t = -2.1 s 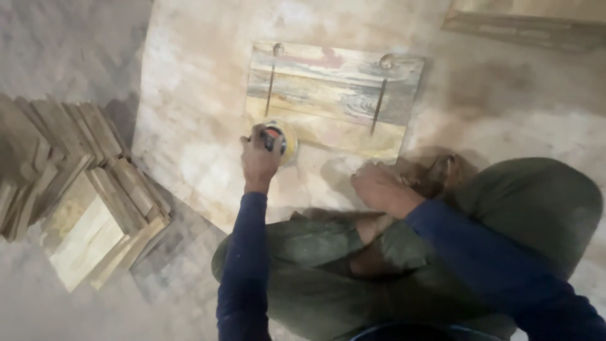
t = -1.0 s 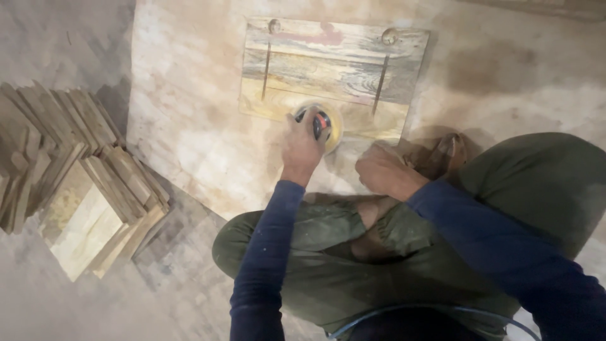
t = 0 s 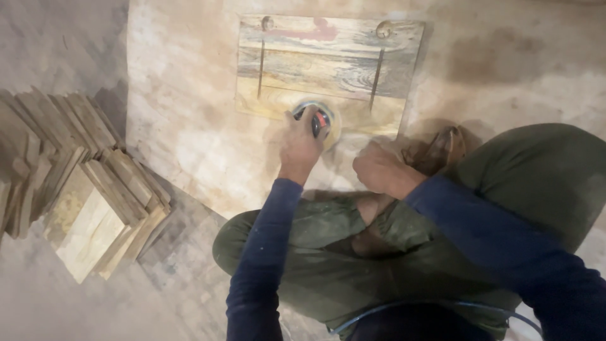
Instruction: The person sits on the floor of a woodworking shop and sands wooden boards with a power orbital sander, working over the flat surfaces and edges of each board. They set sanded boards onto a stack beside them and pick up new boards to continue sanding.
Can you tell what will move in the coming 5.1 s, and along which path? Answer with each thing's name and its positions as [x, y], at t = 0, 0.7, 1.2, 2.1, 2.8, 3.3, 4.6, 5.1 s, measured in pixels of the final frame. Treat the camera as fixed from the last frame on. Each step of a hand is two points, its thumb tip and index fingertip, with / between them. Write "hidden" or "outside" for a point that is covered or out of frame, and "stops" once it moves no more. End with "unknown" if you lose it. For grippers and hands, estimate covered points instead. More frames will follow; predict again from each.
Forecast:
red and black orbital sander with yellow pad: [316, 123] [311, 109] [358, 97] [353, 93] [304, 76] [320, 47] [263, 128] [240, 125]
gray-streaked wooden board with two slots: [327, 74] [327, 74] [327, 74] [327, 74] [327, 74] [327, 74] [303, 107] [293, 143]
left hand: [327, 129]/[315, 108] [321, 115]/[306, 93] [364, 106]/[356, 79] [361, 102]/[351, 75] [313, 76]/[296, 60] [327, 46]/[311, 25] [275, 127]/[253, 116] [243, 119]/[225, 113]
right hand: [363, 175]/[367, 174] [371, 185]/[371, 184] [368, 186]/[369, 183] [380, 155]/[384, 160] [372, 164]/[374, 174] [352, 200]/[353, 200] [340, 66]/[348, 54] [337, 101]/[337, 94]

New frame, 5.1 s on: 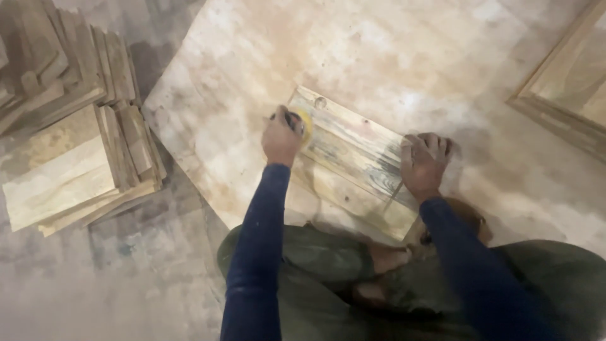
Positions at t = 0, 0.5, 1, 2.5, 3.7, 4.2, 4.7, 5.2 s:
red and black orbital sander with yellow pad: [294, 126] [336, 136] [323, 125] [351, 139] [291, 117] [376, 141] [296, 101] [358, 125]
gray-streaked wooden board with two slots: [352, 163] [347, 162] [349, 162] [356, 162] [358, 161] [351, 162] [357, 160] [371, 165]
left hand: [301, 122]/[287, 109] [345, 135]/[335, 117] [329, 124]/[320, 107] [358, 147]/[353, 125] [302, 116]/[287, 102] [384, 146]/[378, 122] [303, 101]/[289, 86] [367, 127]/[357, 110]
right hand: [405, 145]/[407, 139] [409, 144]/[409, 140] [413, 143]/[412, 136] [420, 143]/[424, 130] [417, 142]/[420, 132] [420, 143]/[424, 131] [416, 143]/[421, 131] [500, 132]/[491, 124]

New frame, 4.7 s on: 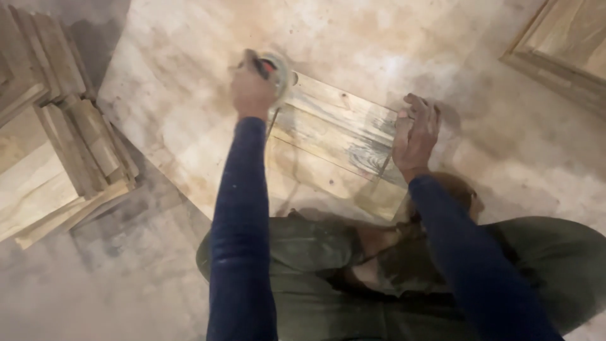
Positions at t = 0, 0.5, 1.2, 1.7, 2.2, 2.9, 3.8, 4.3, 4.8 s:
red and black orbital sander with yellow pad: [267, 74] [338, 96] [367, 100] [306, 104] [405, 168] [262, 136] [270, 145] [414, 160] [409, 115]
left hand: [275, 73]/[257, 56] [348, 97]/[336, 80] [377, 102]/[373, 84] [320, 107]/[302, 85] [406, 180]/[420, 151] [273, 134]/[251, 121] [278, 153]/[260, 128] [409, 160]/[427, 141] [416, 123]/[421, 91]
right hand: [402, 113]/[407, 99] [494, 94]/[484, 84] [520, 145]/[512, 135] [548, 147]/[544, 133] [537, 142]/[528, 133] [467, 145]/[459, 135] [422, 151]/[434, 145] [511, 120]/[500, 114] [511, 123]/[497, 112]

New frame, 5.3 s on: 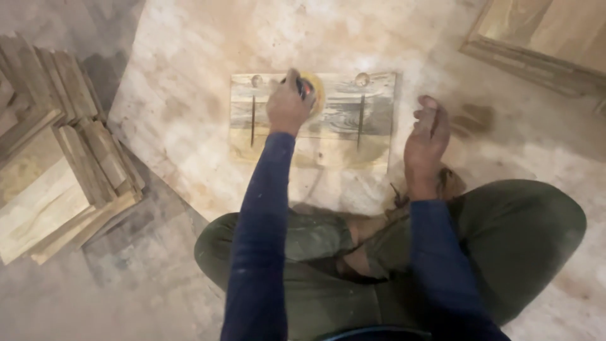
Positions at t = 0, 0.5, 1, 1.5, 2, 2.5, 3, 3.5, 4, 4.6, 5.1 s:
red and black orbital sander with yellow pad: [303, 92] [329, 90] [243, 135] [344, 162] [204, 152] [196, 159] [204, 165] [203, 165] [196, 169] stops
gray-streaked wooden board with two slots: [312, 120] [312, 120] [312, 120] [312, 120] [296, 122] [279, 156] [291, 244] [303, 201] [322, 166] [320, 157] [346, 139]
left hand: [316, 92]/[300, 74] [334, 92]/[332, 73] [253, 134]/[233, 122] [342, 166]/[352, 153] [215, 156]/[198, 140] [199, 152]/[177, 142] [211, 160]/[183, 149] [203, 155]/[182, 148] [314, 151]/[305, 140] [299, 143]/[305, 133] [297, 148]/[309, 126]
right hand: [431, 104]/[421, 98] [418, 106]/[410, 102] [406, 104]/[405, 99] [423, 107]/[431, 101] [390, 126]/[402, 122] [368, 141]/[379, 132] [372, 233]/[342, 220] [365, 247]/[342, 221] [344, 253]/[341, 222] [392, 216]/[420, 183] [422, 197]/[413, 183]

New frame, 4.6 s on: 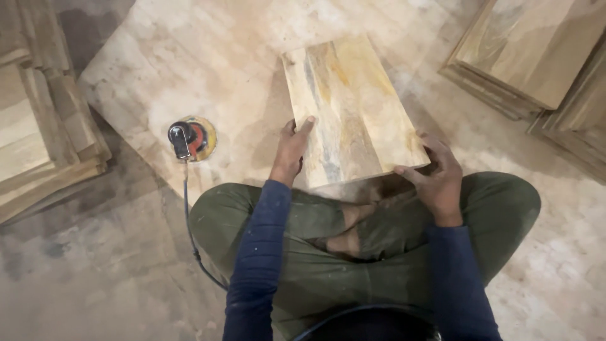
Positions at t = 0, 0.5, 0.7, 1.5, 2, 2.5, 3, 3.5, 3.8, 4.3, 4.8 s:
gray-streaked wooden board with two slots: [350, 112] [372, 98] [445, 47] [573, 14] [558, 18] [546, 23] [544, 22] [539, 23] [520, 31] stops
left hand: [311, 119]/[311, 118] [320, 113]/[325, 103] [323, 112]/[328, 105] [354, 132]/[354, 128] [353, 135]/[353, 130] [356, 137]/[354, 132] [356, 141]/[352, 136] stops
right hand: [399, 166]/[421, 138] [415, 159]/[406, 152] [468, 136]/[462, 130] [570, 73]/[564, 68] [564, 75]/[558, 69] [535, 90]/[524, 89] [529, 89]/[521, 88] [511, 93]/[503, 95] [531, 98]/[523, 105] [510, 92]/[540, 99] [484, 80]/[508, 83]

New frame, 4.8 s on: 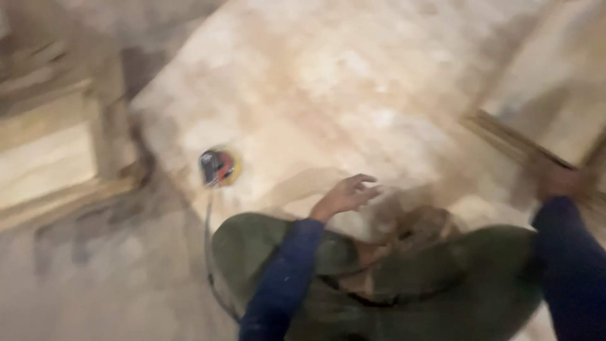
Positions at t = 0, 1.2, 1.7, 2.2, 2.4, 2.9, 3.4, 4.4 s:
red and black orbital sander with yellow pad: [219, 167] [219, 167] [219, 167] [219, 167] [219, 167] [219, 167] [219, 167] [257, 163]
pale wooden board with yellow patch: [45, 150] outside [0, 179] [58, 199] [117, 175] [335, 163] [350, 160] [345, 153]
left hand: [378, 192]/[374, 181] [82, 185]/[59, 193] [89, 201]/[93, 203] [138, 225]/[122, 214] [175, 216]/[160, 201] [347, 194]/[342, 188] [302, 194]/[290, 185] [263, 164]/[250, 151]

